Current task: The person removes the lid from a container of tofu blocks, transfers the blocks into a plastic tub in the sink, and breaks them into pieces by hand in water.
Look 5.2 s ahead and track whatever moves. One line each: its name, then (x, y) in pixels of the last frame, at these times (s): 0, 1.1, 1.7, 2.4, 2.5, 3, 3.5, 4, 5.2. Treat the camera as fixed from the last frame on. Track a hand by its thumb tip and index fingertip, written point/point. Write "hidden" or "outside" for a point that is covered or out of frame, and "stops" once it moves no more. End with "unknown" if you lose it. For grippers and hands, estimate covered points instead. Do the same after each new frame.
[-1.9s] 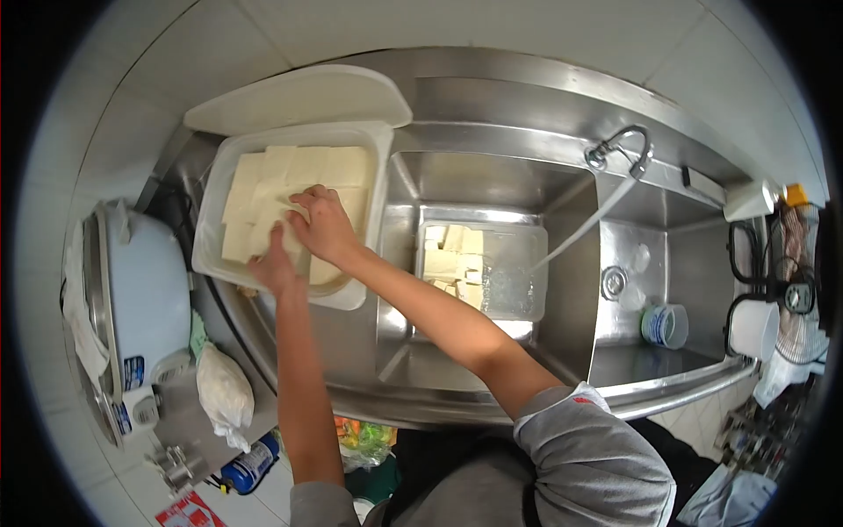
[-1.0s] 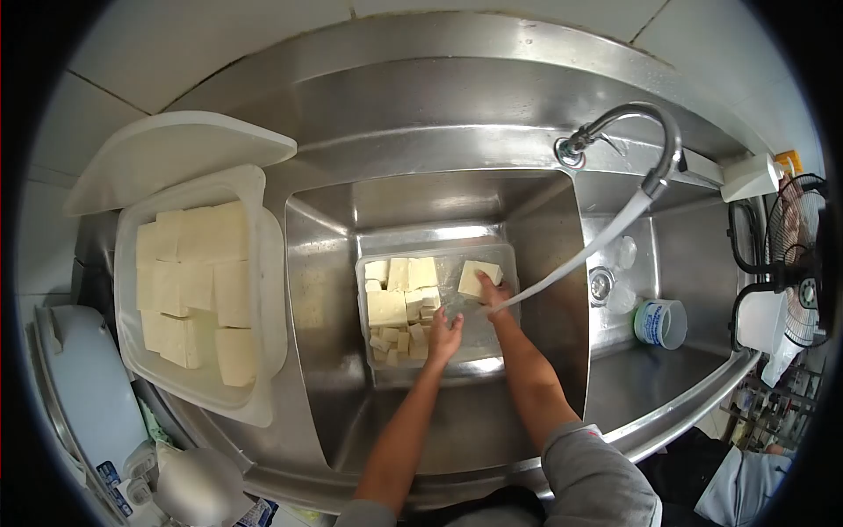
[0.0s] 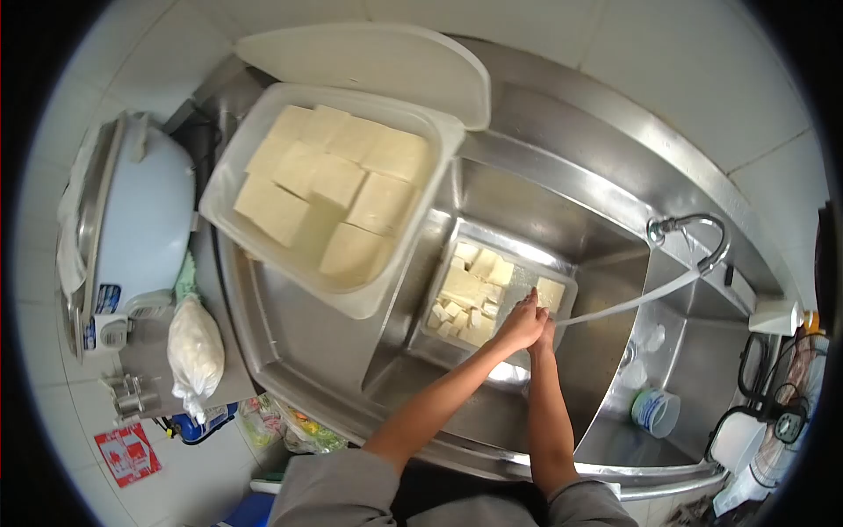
tofu block: (353, 254) (354, 251) (425, 273) (532, 324) (533, 322) (533, 314) (538, 323) stops
left hand: (547, 308)/(530, 288) (366, 255)/(345, 230) (443, 270)/(409, 210) (532, 324)/(522, 312) (530, 325)/(522, 314) (532, 318)/(530, 318) (514, 314)/(518, 312) (438, 274)/(441, 250) (384, 196)/(368, 198)
right hand: (536, 307)/(527, 305) (377, 208)/(390, 172) (481, 290)/(481, 248) (531, 330)/(535, 328) (535, 328)/(540, 331) (540, 321)/(532, 315) (572, 314)/(564, 311) (689, 239)/(683, 235) (598, 320)/(597, 300)

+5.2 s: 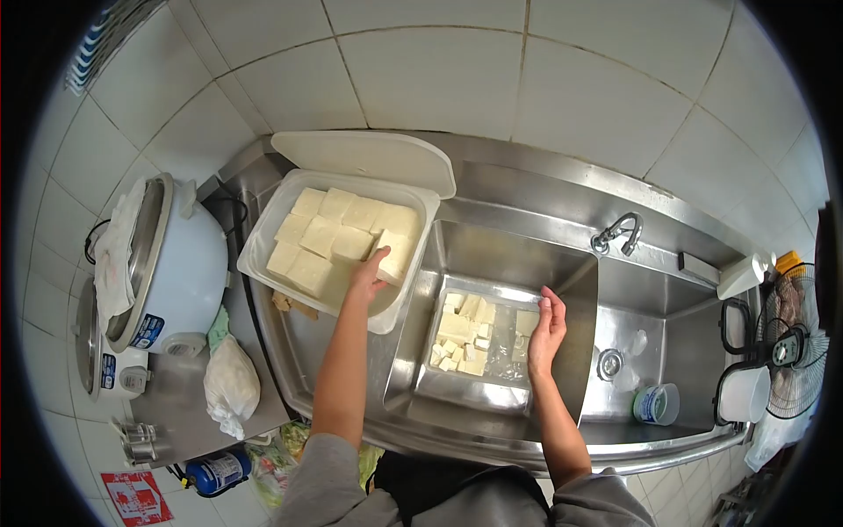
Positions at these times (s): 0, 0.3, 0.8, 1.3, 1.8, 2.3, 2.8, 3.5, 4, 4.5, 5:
tofu block: (391, 256) (384, 253) (471, 275) (523, 320) (536, 321) stops
tofu block: (352, 244) (352, 244) (352, 244) (352, 244) (352, 244) (352, 244) (352, 244) (351, 245) (342, 245) (500, 317) (559, 376)
left hand: (390, 249)/(376, 255) (377, 246)/(361, 252) (461, 274)/(448, 268) (521, 319)/(508, 324) (531, 309)/(518, 317) (530, 315)/(513, 306) (337, 254)/(342, 256) (342, 237)/(351, 250) (341, 238)/(336, 238) (489, 315)/(481, 300) (551, 362)/(544, 353)
right hand: (547, 301)/(545, 290) (567, 299)/(567, 291) (518, 289)/(498, 283) (536, 317)/(541, 319) (535, 353)/(531, 363) (535, 344)/(532, 347) (357, 238)/(352, 229) (363, 254)/(363, 247) (384, 258)/(386, 236) (514, 339)/(493, 329) (553, 391)/(548, 373)

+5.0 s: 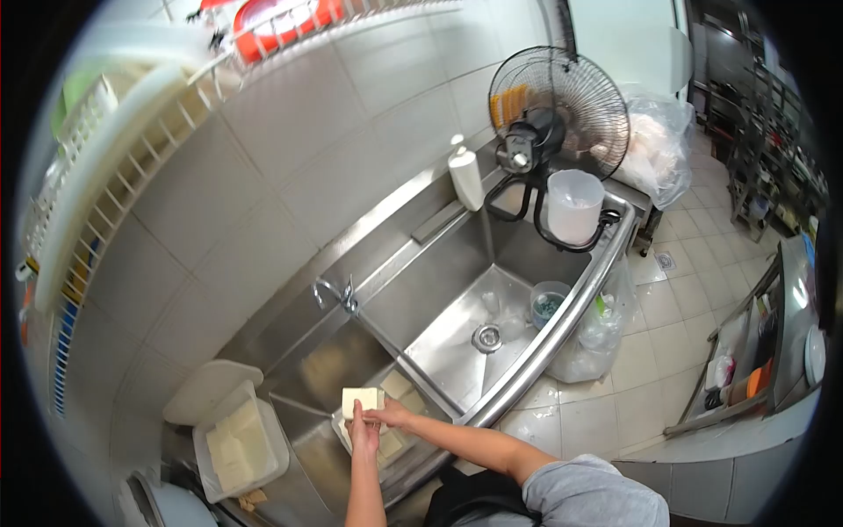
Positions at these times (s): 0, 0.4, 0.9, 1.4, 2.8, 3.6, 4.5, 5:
tofu block: (362, 403) (380, 407) (403, 421) (412, 414) stops
tofu block: (245, 412) (245, 412) (245, 412) (245, 412) (245, 412) (241, 420) (216, 397) (383, 402)
left hand: (353, 401)/(358, 400) (374, 408)/(383, 407) (406, 420)/(411, 429) (414, 413)/(401, 419) (368, 404)/(361, 398) (248, 431)/(258, 431) (212, 418)/(220, 410) (390, 406)/(381, 409)
right hand: (362, 414)/(365, 407) (378, 426)/(389, 417) (408, 426)/(420, 418) (419, 408)/(427, 405) (315, 366)/(314, 361) (239, 420)/(247, 405) (217, 396)/(227, 383) (377, 394)/(398, 394)

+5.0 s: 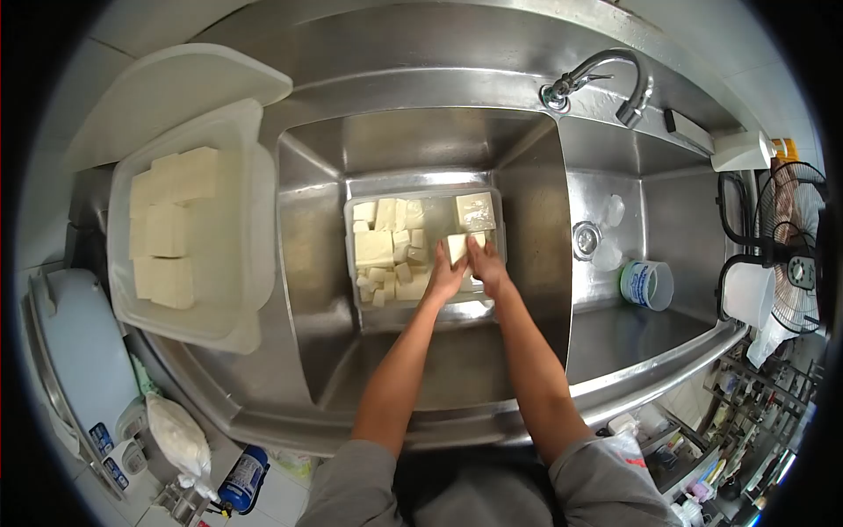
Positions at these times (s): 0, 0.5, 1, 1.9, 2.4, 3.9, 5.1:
tofu block: hidden hidden hidden (177, 182) (186, 178) (179, 173) (457, 283)
left hand: (466, 257)/(440, 239) (473, 248)/(454, 235) (480, 259)/(465, 246) (180, 232)/(194, 227) (171, 197)/(200, 182) (161, 208)/(183, 182) (464, 279)/(447, 272)
right hand: (470, 235)/(481, 241) (478, 242)/(496, 226) (441, 205)/(444, 187) (169, 191)/(176, 163) (183, 164)/(191, 152) (162, 208)/(176, 165) (462, 262)/(463, 265)

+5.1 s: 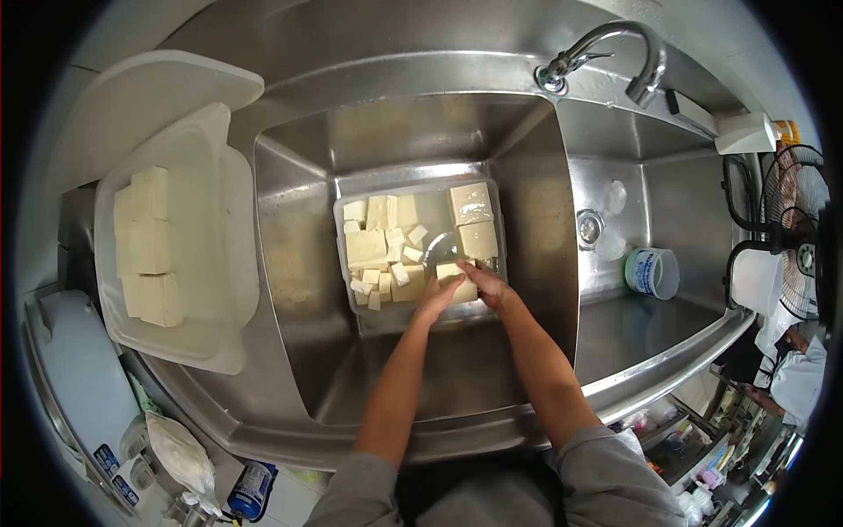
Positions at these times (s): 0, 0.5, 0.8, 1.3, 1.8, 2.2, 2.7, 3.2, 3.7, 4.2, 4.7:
tofu block: (456, 281) (460, 282) (451, 277) (431, 256) (437, 268) (437, 255) (465, 259) (472, 273) (476, 266) stops
left hand: (463, 277)/(444, 270) (475, 278)/(453, 282) (460, 272)/(446, 276) (448, 269)/(421, 250) (420, 269)/(411, 254) (413, 247)/(419, 242) (428, 283)/(421, 274) (431, 277)/(433, 272) (447, 256)/(441, 246) (436, 277)/(432, 273) (428, 284)/(421, 271)
right hand: (459, 260)/(461, 262) (467, 266)/(462, 276) (453, 263)/(472, 257) (440, 270)/(436, 234) (446, 273)/(440, 259) (449, 267)/(443, 232) (478, 270)/(469, 240) (489, 288)/(481, 260) (474, 275)/(476, 258) (439, 236)/(440, 223) (412, 211)/(423, 217)

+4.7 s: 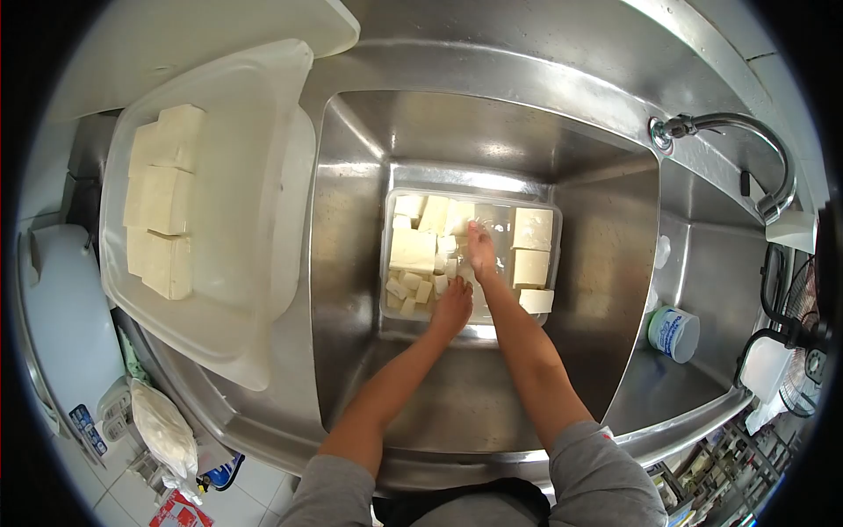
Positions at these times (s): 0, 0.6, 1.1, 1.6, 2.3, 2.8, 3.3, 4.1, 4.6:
tofu block: (532, 228) (532, 228) (532, 228) (532, 228) (530, 221) (526, 224) (534, 223) (492, 228) (500, 224)
flat tofu slab: (412, 250) (412, 250) (412, 250) (433, 246) (423, 250) (416, 253) stops
small tofu piece: (433, 215) (438, 208) (475, 212) (449, 214) (406, 219) stops
left hand: (469, 301)/(464, 285) (462, 310)/(468, 291) (440, 278)/(439, 270) (423, 228)/(428, 230) (424, 219)/(395, 200) (516, 229)/(505, 228) (536, 240)/(512, 223) (491, 225)/(463, 216) (480, 237)/(464, 215)
right hand: (472, 222)/(478, 229) (421, 219)/(460, 200) (464, 222)/(487, 205) (467, 232)/(478, 210) (509, 216)/(556, 218) (540, 207)/(548, 219) (560, 207)/(554, 215) (517, 208)/(511, 217) (528, 212)/(521, 217)

